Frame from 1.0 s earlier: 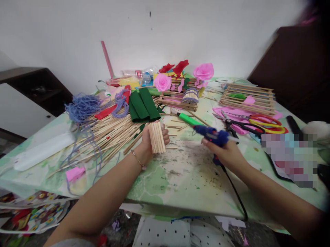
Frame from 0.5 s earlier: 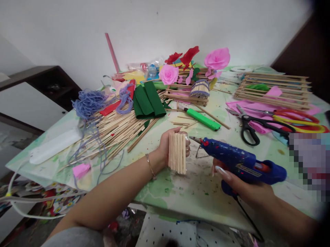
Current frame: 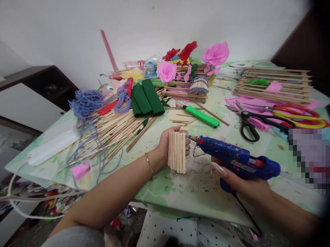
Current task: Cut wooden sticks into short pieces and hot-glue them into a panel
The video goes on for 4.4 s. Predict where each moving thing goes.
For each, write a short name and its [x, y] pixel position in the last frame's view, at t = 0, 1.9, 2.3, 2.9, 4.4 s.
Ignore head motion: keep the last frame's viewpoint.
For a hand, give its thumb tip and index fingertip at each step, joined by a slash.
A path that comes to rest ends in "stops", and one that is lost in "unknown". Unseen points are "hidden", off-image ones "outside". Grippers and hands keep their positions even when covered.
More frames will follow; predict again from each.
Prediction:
wooden stick panel: [177, 152] [173, 146] [171, 144] [169, 142] [152, 126]
blue hot glue gun: [234, 158] hidden hidden [228, 170] [221, 136]
left hand: [180, 128]/[179, 136] [176, 126]/[175, 134] [174, 125]/[172, 133] [171, 123]/[169, 133] [149, 112]/[150, 120]

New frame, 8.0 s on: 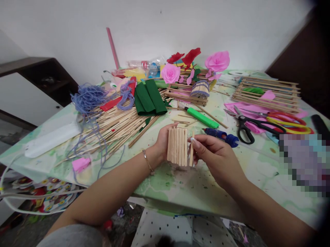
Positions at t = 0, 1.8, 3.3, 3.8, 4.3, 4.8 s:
wooden stick panel: [177, 147] [180, 145] [184, 152] [182, 149] [184, 153] [183, 154]
short wooden stick: [191, 152] [189, 146] [194, 153] [192, 150] [195, 154] [193, 157]
right hand: [191, 141]/[188, 143] [190, 142]/[186, 149] [194, 139]/[184, 145] [191, 141]/[180, 141] [195, 142]/[182, 143] [194, 145]/[184, 152]

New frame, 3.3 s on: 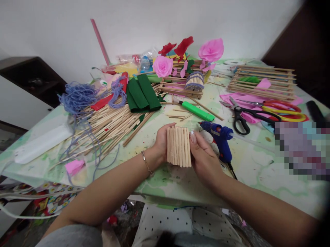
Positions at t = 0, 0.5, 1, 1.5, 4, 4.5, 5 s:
wooden stick panel: [179, 147] [177, 145] [179, 148] [177, 150] [174, 141] [174, 141] [164, 126]
short wooden stick: [189, 148] [187, 145] [189, 148] [188, 151] [183, 140] [183, 141] hidden
left hand: [174, 125]/[177, 133] [171, 126]/[176, 134] [173, 124]/[174, 132] [175, 125]/[174, 133] [169, 125]/[172, 132] [169, 122]/[171, 130] [151, 108]/[159, 114]
right hand: [188, 134]/[178, 141] [184, 135]/[174, 136] [188, 137]/[176, 138] [187, 140]/[178, 147] [184, 138]/[181, 151] [184, 139]/[180, 150] [181, 137]/[173, 138]

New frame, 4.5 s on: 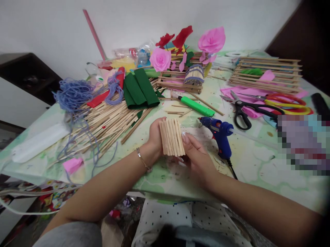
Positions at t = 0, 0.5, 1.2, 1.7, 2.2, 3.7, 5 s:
wooden stick panel: [172, 138] [162, 123] [180, 111] [176, 122] [181, 127] [174, 111] [171, 108]
left hand: [167, 118]/[168, 126] [148, 104]/[156, 110] [154, 99]/[170, 107] [164, 130]/[162, 115] [175, 126]/[181, 116] [173, 116]/[172, 120] [173, 110]/[161, 110]
right hand: [181, 135]/[177, 147] [179, 133]/[171, 134] [183, 130]/[186, 141] [192, 122]/[202, 136] [192, 121]/[201, 136] [187, 127]/[182, 118] [181, 126]/[180, 133]

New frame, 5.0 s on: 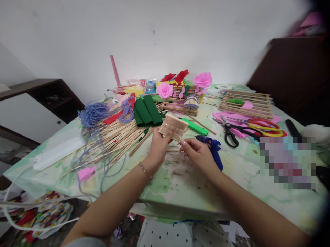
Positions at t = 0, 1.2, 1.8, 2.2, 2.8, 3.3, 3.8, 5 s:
wooden stick panel: [173, 128] [184, 133] [187, 142] [188, 142] [187, 139] [187, 138] [185, 138] [176, 130]
left hand: [175, 129]/[165, 129] [178, 137]/[177, 128] [180, 140]/[183, 130] [180, 141]/[186, 130] [176, 138]/[184, 128] [172, 137]/[184, 128] [174, 137]/[182, 127] [163, 135]/[170, 122]
right hand: [181, 141]/[180, 147] [191, 140]/[187, 150] [195, 147]/[194, 146] [197, 147]/[197, 145] [195, 143]/[191, 142] [182, 154]/[180, 144] [178, 157]/[178, 151] [172, 181]/[191, 192]

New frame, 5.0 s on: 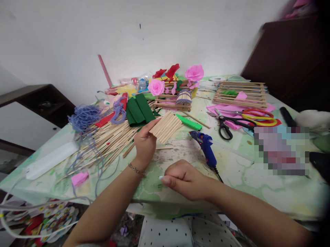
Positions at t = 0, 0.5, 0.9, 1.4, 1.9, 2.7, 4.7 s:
wooden stick panel: [166, 128] [164, 124] [167, 127] [174, 130] [181, 138] [184, 138] hidden
left hand: [153, 133]/[159, 120] [164, 128]/[162, 125] [168, 128]/[166, 127] [167, 132]/[168, 128] [172, 140]/[177, 133] [176, 143]/[181, 138] unknown
right hand: [159, 181]/[181, 189] [159, 201]/[151, 206] [158, 207]/[177, 203] [166, 156]/[162, 160] [178, 146]/[176, 156] [174, 143]/[177, 151] [166, 154]/[164, 148]

